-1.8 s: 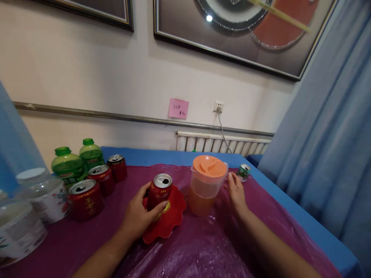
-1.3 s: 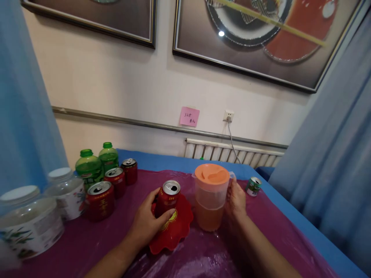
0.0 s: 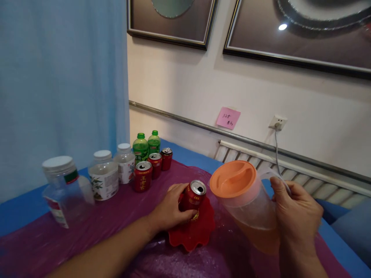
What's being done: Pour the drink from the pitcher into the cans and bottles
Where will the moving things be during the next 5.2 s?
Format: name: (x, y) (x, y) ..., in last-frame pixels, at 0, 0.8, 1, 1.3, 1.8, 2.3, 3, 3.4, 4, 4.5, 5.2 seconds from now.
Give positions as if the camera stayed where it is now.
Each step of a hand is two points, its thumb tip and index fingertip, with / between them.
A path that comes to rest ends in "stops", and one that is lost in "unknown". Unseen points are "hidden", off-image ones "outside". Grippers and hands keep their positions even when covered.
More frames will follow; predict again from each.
clear pitcher with orange lid: (248, 205) (246, 215) stops
red drink can: (193, 198) (194, 202) (194, 203) (194, 203) (194, 206) stops
left hand: (194, 212)/(194, 186) (194, 222)/(196, 196) (194, 224)/(196, 196) (196, 225)/(197, 197) (195, 228)/(198, 201) (195, 228)/(198, 197) (195, 229)/(197, 198) stops
right hand: (272, 176)/(273, 189) (263, 181)/(267, 190) (262, 182)/(266, 189) (260, 182)/(265, 189) stops

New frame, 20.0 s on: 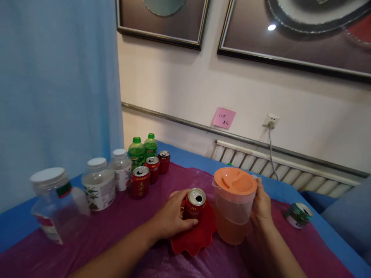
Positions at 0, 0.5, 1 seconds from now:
left hand: (194, 224)/(196, 194) (193, 220)/(197, 194) (196, 214)/(196, 191)
right hand: (257, 178)/(248, 181) (266, 178)/(252, 180) (270, 186)/(263, 188)

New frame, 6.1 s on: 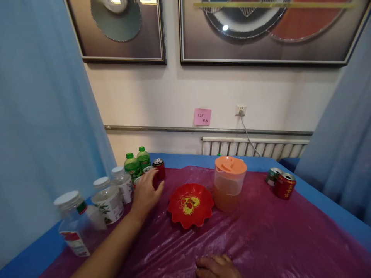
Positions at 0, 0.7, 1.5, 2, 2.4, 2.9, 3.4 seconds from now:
red drink can: hidden (152, 182) (194, 190) (190, 190) (188, 188) stops
left hand: (162, 181)/(160, 171) (159, 180)/(151, 172) (191, 198)/(194, 179) (190, 200)/(189, 181) (191, 193)/(186, 180) stops

